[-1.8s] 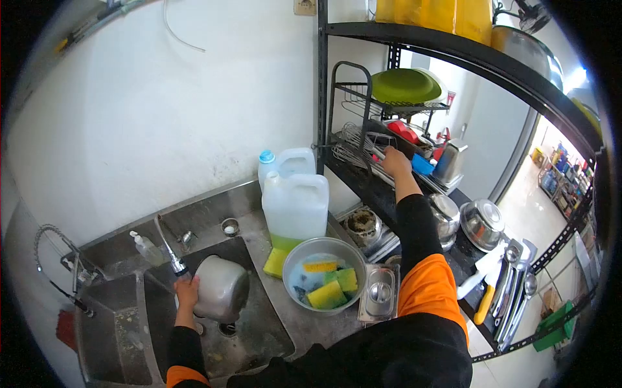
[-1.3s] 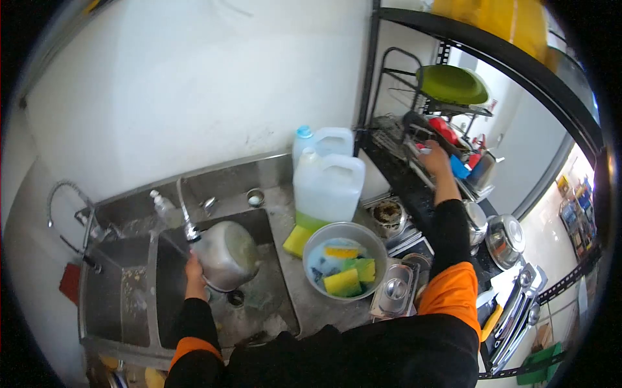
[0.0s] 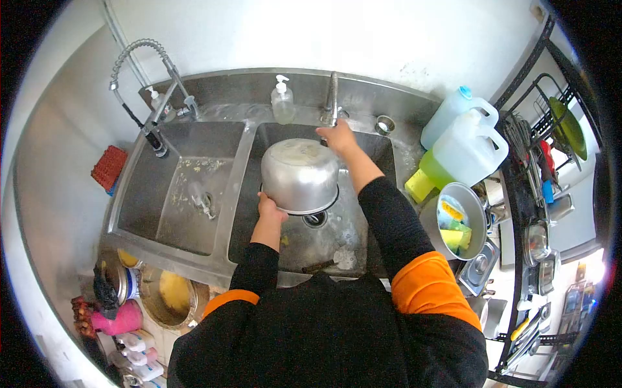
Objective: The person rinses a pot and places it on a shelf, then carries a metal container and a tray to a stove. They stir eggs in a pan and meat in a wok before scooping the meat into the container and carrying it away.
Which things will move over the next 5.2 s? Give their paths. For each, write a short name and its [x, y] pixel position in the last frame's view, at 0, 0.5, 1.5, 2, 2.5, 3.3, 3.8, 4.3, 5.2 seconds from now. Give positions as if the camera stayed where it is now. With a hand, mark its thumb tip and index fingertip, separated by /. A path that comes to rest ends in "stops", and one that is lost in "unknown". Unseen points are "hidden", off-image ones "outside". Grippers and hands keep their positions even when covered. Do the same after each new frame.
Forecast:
steel pot with dark interior: [300, 177] [309, 188] [331, 207] [326, 200] [327, 200] [326, 207] [319, 207] [319, 201] [221, 170]
flexible chrome faucet: [333, 107] [337, 114] [343, 118] [353, 119] [338, 119] [355, 118] [329, 113] stops
left hand: [261, 192]/[275, 188] [287, 184]/[290, 186] [313, 239]/[313, 238] [308, 233]/[307, 231] [320, 229]/[316, 225] [321, 245]/[316, 237] [310, 244]/[307, 238] [285, 174]/[293, 185] [232, 175]/[246, 173]
right hand: [317, 130]/[331, 125] [324, 135]/[337, 127] [331, 139]/[341, 131] [345, 142]/[358, 130] [324, 139]/[338, 129] [350, 136]/[358, 128] [370, 141]/[350, 144] [307, 144]/[308, 140] [334, 125]/[343, 123]

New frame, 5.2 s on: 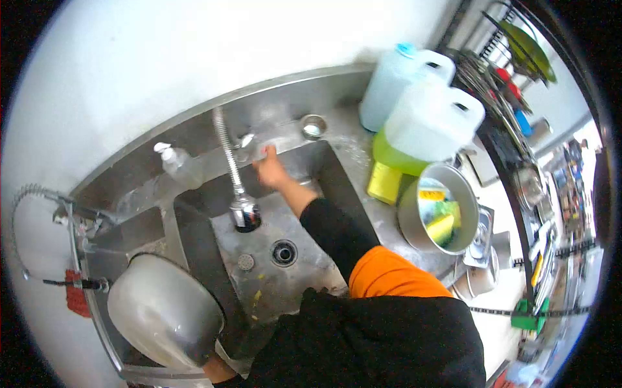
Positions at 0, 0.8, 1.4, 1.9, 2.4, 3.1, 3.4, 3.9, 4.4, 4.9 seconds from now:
steel pot with dark interior: [165, 310] [404, 305] [487, 317] [489, 285] [496, 271] [494, 278] [490, 277] [492, 273] [496, 268] [500, 267]
left hand: [178, 310]/[189, 294] [341, 324]/[337, 306] [484, 296]/[474, 299] [458, 283]/[444, 286] [464, 267]/[450, 271] [458, 268]/[457, 267] [462, 264]/[457, 264] [464, 263]/[461, 263] [458, 265]/[453, 265] [455, 267]/[451, 266]
right hand: [254, 162]/[263, 153] [474, 289]/[459, 289] [498, 326]/[492, 321] [502, 300]/[499, 295] [505, 283]/[502, 280] [503, 290]/[498, 284] [496, 291]/[491, 290] [498, 289]/[493, 287] [497, 286]/[493, 287] [494, 291]/[491, 290]

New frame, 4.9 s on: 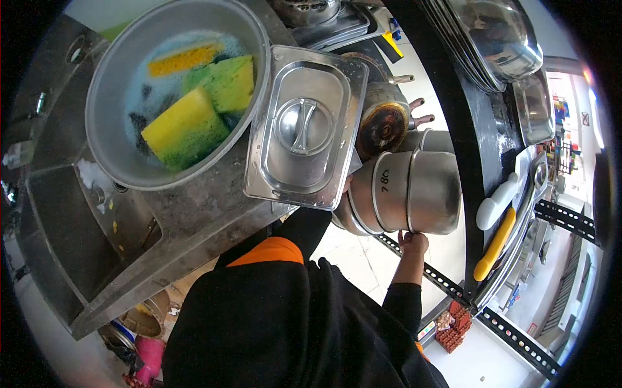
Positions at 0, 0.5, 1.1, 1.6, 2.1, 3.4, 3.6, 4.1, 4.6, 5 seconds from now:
rectangular steel container: [305, 130] [305, 130] [305, 130] [307, 135] [245, 278] [366, 379] [373, 378] [290, 337] [270, 250] [297, 228]
rectangular steel lid: [304, 127] [304, 127] [304, 127] [305, 131] [238, 293] [369, 384] [374, 383] [289, 349] [262, 264] [294, 243]
left hand: [349, 175]/[347, 172] [348, 175]/[343, 170] [351, 191]/[345, 184] [320, 275]/[323, 258] [191, 303]/[202, 284] outside/[373, 379] outside/[381, 380] outside/[290, 368] [219, 322]/[242, 269] [246, 322]/[267, 223]
right hand: [419, 228]/[414, 224] [416, 230]/[418, 229] [382, 221]/[380, 208] [333, 177]/[327, 175] [303, 350]/[304, 331] [309, 346]/[307, 346] [374, 367]/[374, 364] unknown

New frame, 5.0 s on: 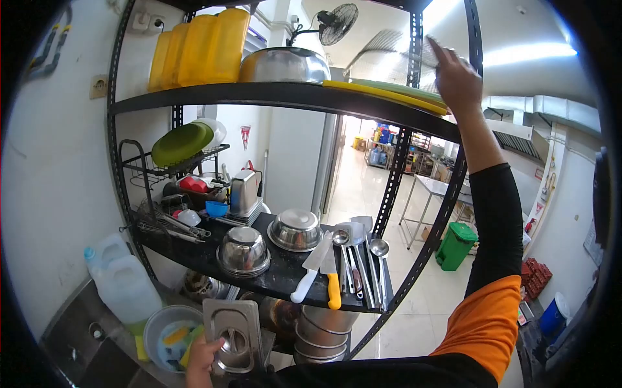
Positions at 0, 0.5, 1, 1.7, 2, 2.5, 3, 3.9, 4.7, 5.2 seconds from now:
rectangular steel container: [233, 339] [218, 338] [211, 366] [216, 359] [196, 354] [191, 352] hidden hidden [418, 289] [408, 232]
rectangular steel lid: [232, 339] [183, 343] [183, 370] [212, 356] [194, 351] [168, 351] hidden hidden [408, 286] [402, 230]
wire mesh basket: [398, 58] [294, 105] [247, 305] [244, 360] [244, 353] [236, 343] hidden hidden [436, 285] [420, 232]
light green tray: [398, 90] [398, 90] [398, 90] [398, 90] [398, 90] [398, 90] [374, 83] [586, 206] [463, 316] [442, 266]
left hand: [222, 340]/[219, 329] [167, 342]/[183, 323] [181, 374]/[188, 353] [195, 352]/[191, 347] [185, 353]/[188, 349] [170, 356]/[179, 342] unknown
right hand: [443, 66]/[432, 38] [443, 98]/[443, 72] [315, 291]/[304, 270] [296, 359]/[288, 344] [302, 355]/[292, 339] [298, 349]/[294, 330] [384, 84]/[403, 76] unknown

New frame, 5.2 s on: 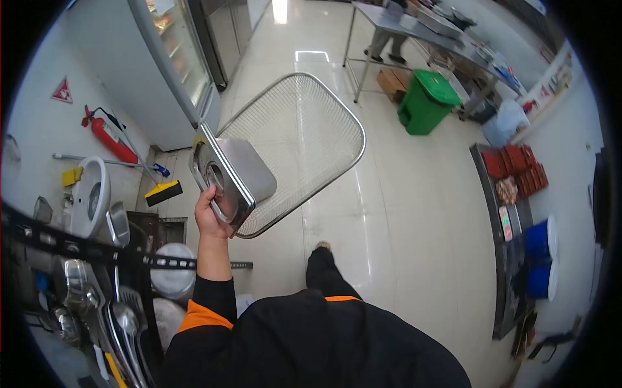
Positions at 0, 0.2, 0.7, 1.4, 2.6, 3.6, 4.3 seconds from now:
rectangular steel container: [241, 178] [236, 124] [204, 59] [250, 10] outside outside outside
rectangular steel lid: [219, 179] [220, 126] [198, 61] [245, 10] outside outside outside
wire mesh basket: [290, 153] [274, 111] [227, 57] [262, 14] outside outside outside
light green tray: [373, 200] [363, 151] [341, 77] [333, 55] [320, 2] outside hidden
left hand: [210, 188]/[217, 181] [211, 134]/[215, 132] [195, 62]/[195, 63] [243, 10]/[243, 11] outside outside outside
right hand: [404, 357]/[404, 358] [423, 268]/[425, 268] [356, 81]/[356, 81] [335, 53]/[337, 55] [322, 0]/[324, 1] outside outside/[362, 1]

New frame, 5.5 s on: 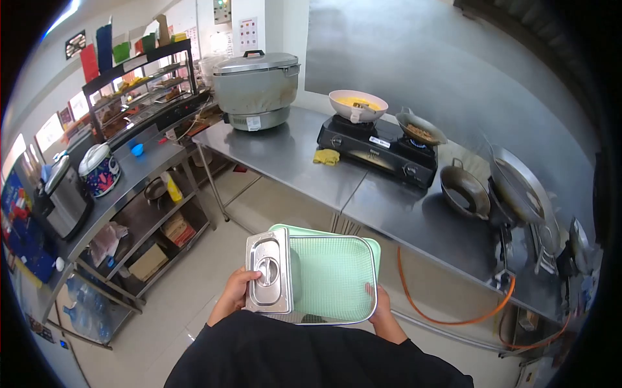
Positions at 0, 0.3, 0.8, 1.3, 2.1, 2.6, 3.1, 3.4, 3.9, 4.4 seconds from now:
rectangular steel container: [272, 273] [265, 184] [263, 143] [272, 128] [367, 169] [374, 168] [369, 166] [360, 162] [318, 157] [309, 146]
rectangular steel lid: [268, 271] [260, 188] [260, 144] [272, 132] [364, 168] [405, 198] [404, 195] [399, 188] stops
wire mesh basket: [321, 278] [300, 205] [286, 163] [282, 155] [277, 152] stops
light green tray: [328, 275] [306, 195] [292, 155] [285, 154] stops
dark gray measuring scoop: hidden hidden hidden hidden hidden [368, 154] [368, 154] [358, 163] [316, 145] [348, 145]
left hand: [258, 272]/[263, 267] [254, 184]/[260, 184] [255, 140]/[257, 143] [268, 125]/[270, 123] [359, 161]/[360, 171] [365, 161]/[367, 166] [362, 160]/[364, 165] [356, 158]/[356, 163] [314, 153]/[312, 162] [298, 142]/[299, 149]
right hand: [367, 285]/[362, 280] [341, 192]/[334, 196] [314, 152]/[309, 158] [320, 147]/[323, 151] [372, 166]/[373, 170] [410, 194]/[404, 196] [417, 186]/[419, 192] [360, 158]/[362, 158] [326, 145]/[330, 137] [361, 142]/[366, 142]

